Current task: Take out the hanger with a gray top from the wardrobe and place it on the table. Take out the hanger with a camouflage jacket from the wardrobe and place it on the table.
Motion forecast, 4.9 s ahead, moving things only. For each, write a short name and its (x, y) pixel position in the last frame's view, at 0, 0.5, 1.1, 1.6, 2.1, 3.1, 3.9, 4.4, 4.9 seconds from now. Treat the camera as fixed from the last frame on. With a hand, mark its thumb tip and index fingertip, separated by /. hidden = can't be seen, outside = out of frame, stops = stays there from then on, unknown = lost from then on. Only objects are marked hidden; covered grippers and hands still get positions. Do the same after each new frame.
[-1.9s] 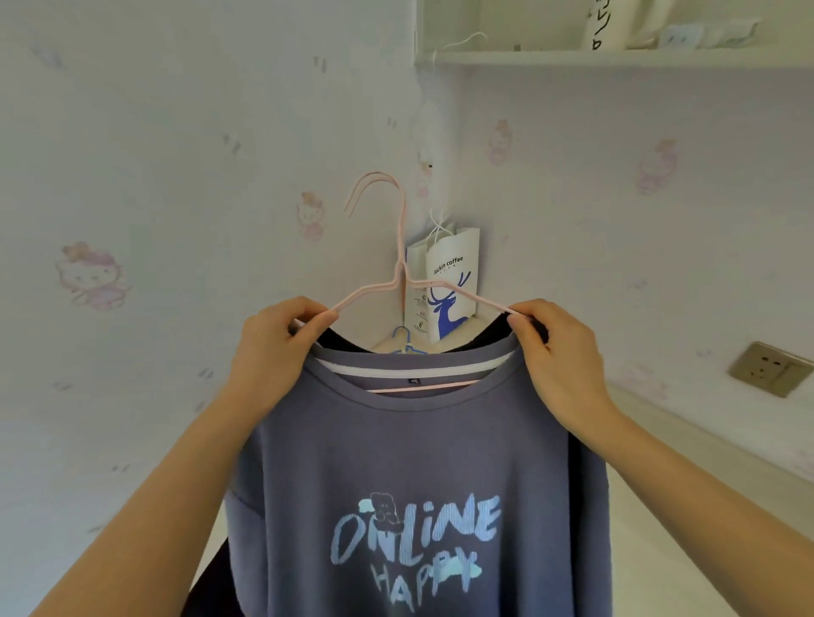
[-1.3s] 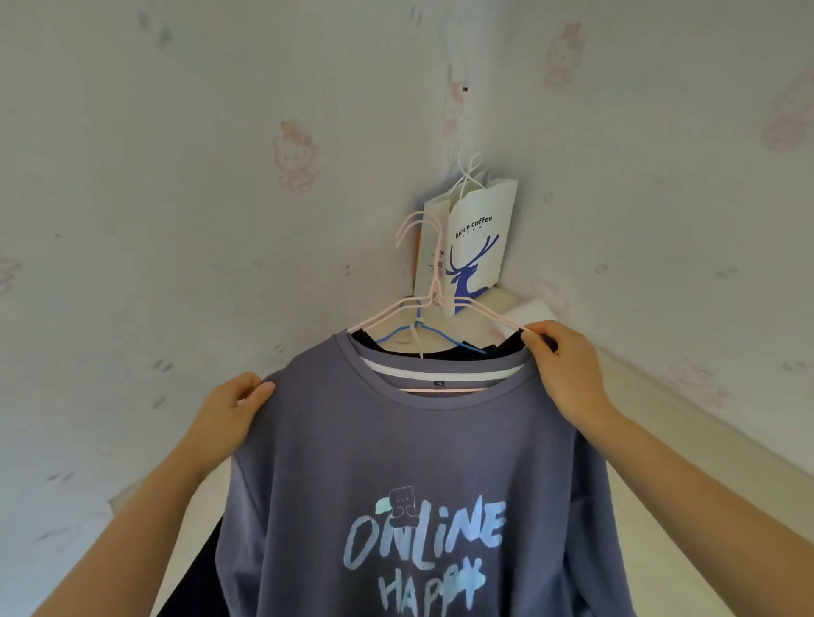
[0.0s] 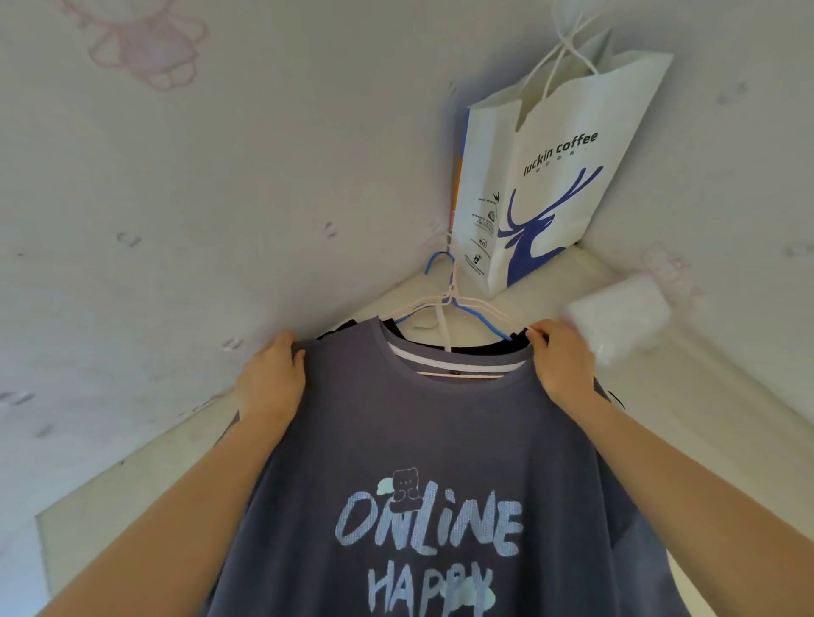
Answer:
gray printed T-shirt with pink hangers: (430, 502) (423, 519) (423, 519) (423, 519) (423, 519) (423, 519) hidden hidden hidden
left hand: (294, 350)/(290, 353) (332, 394)/(330, 358) (384, 521)/(380, 485) outside outside unknown
right hand: (538, 329)/(528, 334) (525, 371)/(536, 344) (480, 535)/(508, 491) outside outside unknown

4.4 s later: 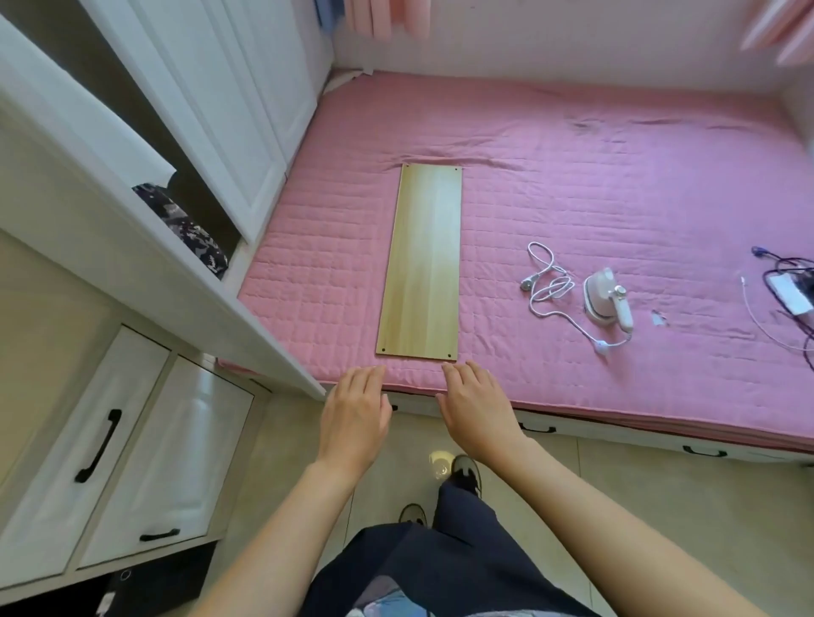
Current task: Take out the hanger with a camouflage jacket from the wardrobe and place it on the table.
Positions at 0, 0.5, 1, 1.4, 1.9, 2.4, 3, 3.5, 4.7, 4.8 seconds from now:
camouflage jacket on pink hanger: (184, 229) (184, 229) (184, 229) (184, 229) (184, 229) (184, 229) (184, 229) (36, 134) (46, 89) (59, 100)
white shirt on blue hanger: (95, 121) (95, 121) (95, 121) (95, 121) (95, 121) (95, 121) (95, 121) (70, 56) (82, 23) (100, 31)
left hand: (383, 402)/(380, 371) (373, 301)/(363, 281) (311, 238)/(291, 218) (229, 190)/(202, 168) (71, 61)/(22, 41) outside outside outside outside outside
right hand: (441, 397)/(449, 370) (418, 281)/(415, 259) (355, 215)/(346, 195) (254, 159)/(240, 138) (114, 61)/(96, 40) outside outside outside outside outside

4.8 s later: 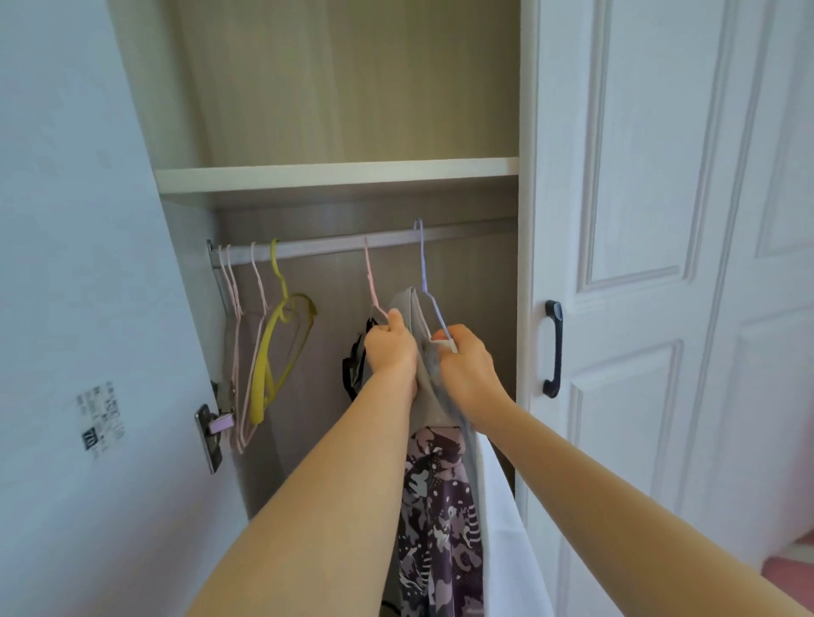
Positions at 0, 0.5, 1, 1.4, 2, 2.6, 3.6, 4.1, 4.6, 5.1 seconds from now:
camouflage jacket on pink hanger: (439, 496) outside outside hidden hidden hidden hidden hidden hidden hidden
white shirt on blue hanger: (505, 528) outside hidden hidden hidden hidden hidden hidden hidden hidden
left hand: (391, 311)/(407, 333) (394, 399)/(433, 399) outside unknown
right hand: (446, 344)/(435, 345) (492, 443)/(470, 439) unknown

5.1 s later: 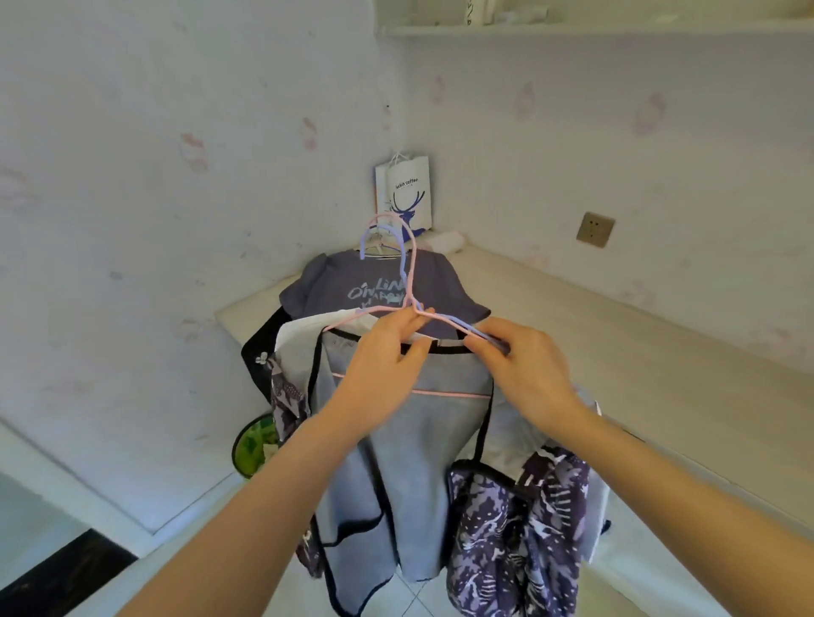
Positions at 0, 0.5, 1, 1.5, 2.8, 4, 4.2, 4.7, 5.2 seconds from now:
camouflage jacket on pink hanger: (432, 464) (423, 379) (381, 307) (367, 259) (389, 312) (384, 310) (386, 309) (378, 318) (378, 318)
white shirt on blue hanger: (595, 509) (561, 414) (526, 341) (507, 310) (370, 297) (497, 341) (496, 341) (480, 312) (480, 312)
left hand: (423, 333)/(439, 307) (337, 296)/(331, 268) (308, 231)/(315, 228) (315, 187)/(317, 188) (342, 256)/(340, 262) (339, 249)/(336, 254) (339, 251)/(337, 255) (357, 262)/(352, 254) (369, 293)/(367, 287)
right hand: (469, 334)/(469, 345) (454, 275)/(454, 286) (408, 207)/(409, 214) (400, 169)/(402, 177) (404, 245)/(415, 253) (414, 245)/(416, 248) (414, 245)/(416, 245) (410, 255)/(413, 248) (403, 283)/(411, 272)

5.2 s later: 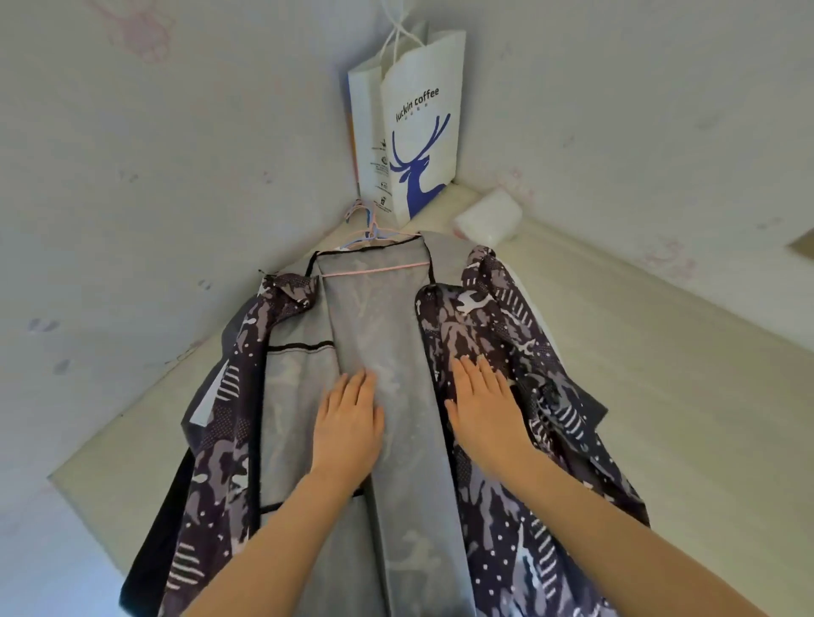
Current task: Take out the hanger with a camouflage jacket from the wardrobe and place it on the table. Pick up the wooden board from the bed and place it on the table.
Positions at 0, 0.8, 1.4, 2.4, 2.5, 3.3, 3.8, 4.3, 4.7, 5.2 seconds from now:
left hand: (375, 412)/(368, 384) (564, 612)/(576, 573) outside unknown
right hand: (449, 393)/(459, 354) outside outside unknown

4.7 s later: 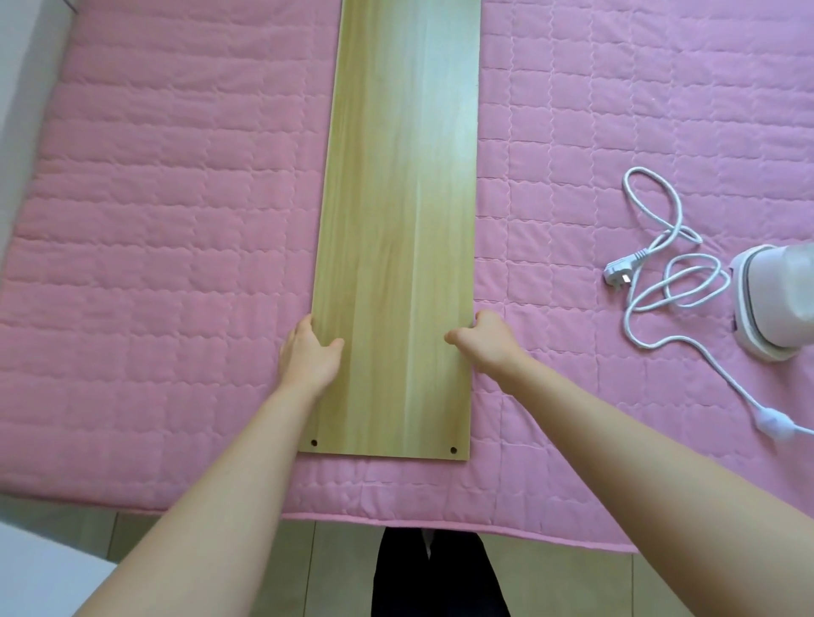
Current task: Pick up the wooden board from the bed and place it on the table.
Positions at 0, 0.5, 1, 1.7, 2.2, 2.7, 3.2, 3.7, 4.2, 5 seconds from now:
wooden board: (398, 204) (396, 293) (393, 325) (379, 397) (382, 425) (391, 453) (416, 458) (414, 572) outside hidden
left hand: (337, 338)/(304, 314) (328, 433)/(290, 406) (327, 357)/(315, 340) (322, 405)/(291, 393) (318, 437)/(304, 443) (332, 470)/(328, 464) (370, 494)/(360, 488) outside unknown
right hand: (455, 338)/(460, 343) (445, 438)/(450, 436) (464, 358)/(460, 364) (443, 437)/(449, 437) (469, 419)/(460, 411) (382, 376)/(326, 367) (405, 382)/(380, 400) (496, 490)/(445, 554) unknown

